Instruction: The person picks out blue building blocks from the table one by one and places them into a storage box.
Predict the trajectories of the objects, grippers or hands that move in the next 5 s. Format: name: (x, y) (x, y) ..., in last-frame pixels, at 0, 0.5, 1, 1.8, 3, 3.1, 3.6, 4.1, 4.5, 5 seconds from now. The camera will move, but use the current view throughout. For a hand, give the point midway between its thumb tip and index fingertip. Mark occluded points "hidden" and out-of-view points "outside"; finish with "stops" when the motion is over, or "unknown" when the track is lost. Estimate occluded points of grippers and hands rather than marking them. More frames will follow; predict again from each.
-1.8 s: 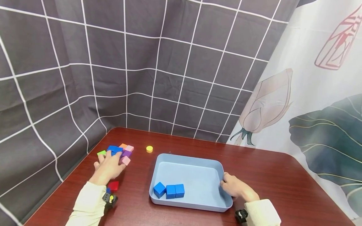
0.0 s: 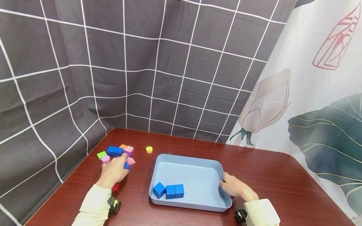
blue cube block: (127, 166) (135, 168) (142, 166) (151, 165) (165, 177) (165, 178) (167, 181) stops
left hand: (129, 166) (138, 169) (146, 166) (157, 166) (171, 178) (171, 179) (172, 183) (173, 184) (173, 185) (169, 176)

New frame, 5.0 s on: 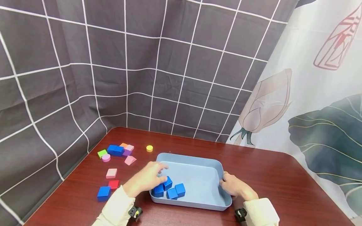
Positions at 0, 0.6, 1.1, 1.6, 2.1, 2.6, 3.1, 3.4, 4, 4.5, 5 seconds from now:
blue cube block: (119, 151) (119, 151) (119, 151) (119, 151) (118, 149) (124, 158) (126, 162) (132, 164) (141, 163) (147, 163) (153, 156)
left hand: (169, 175) (135, 155) (128, 155) (124, 156) (123, 158) (125, 161) (125, 166) (130, 168) (140, 168) (147, 168) (158, 157)

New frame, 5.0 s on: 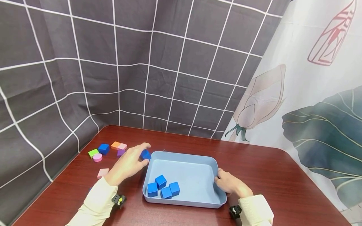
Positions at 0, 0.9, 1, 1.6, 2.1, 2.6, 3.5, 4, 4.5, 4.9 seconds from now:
blue cube block: (146, 155) (155, 165) (155, 167) (155, 173) stops
blue cube block: (104, 149) (104, 149) (104, 149) (104, 149) (104, 149) (104, 149) (106, 148) (106, 149) (107, 154) (112, 158)
left hand: (151, 156) (160, 167) (160, 168) (160, 175) (161, 174) (149, 157) (110, 147) (109, 151) (111, 156) (114, 158)

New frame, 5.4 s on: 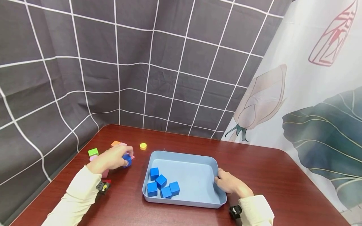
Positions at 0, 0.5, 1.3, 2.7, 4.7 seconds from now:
blue cube block: (127, 160) (142, 167) (150, 157) (171, 176) (169, 180)
left hand: (130, 162) (146, 170) (156, 159) (177, 177) (133, 173)

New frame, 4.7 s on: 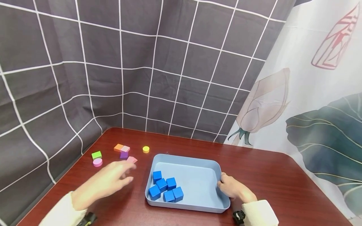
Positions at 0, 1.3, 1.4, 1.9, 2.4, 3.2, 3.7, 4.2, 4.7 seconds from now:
blue cube block: hidden (81, 195) (81, 194) (88, 191) (108, 182) (151, 168) (168, 169) (175, 172) hidden
left hand: (136, 176) (83, 201) (84, 198) (93, 194) (113, 183) (156, 172) (171, 173) (178, 175) unknown

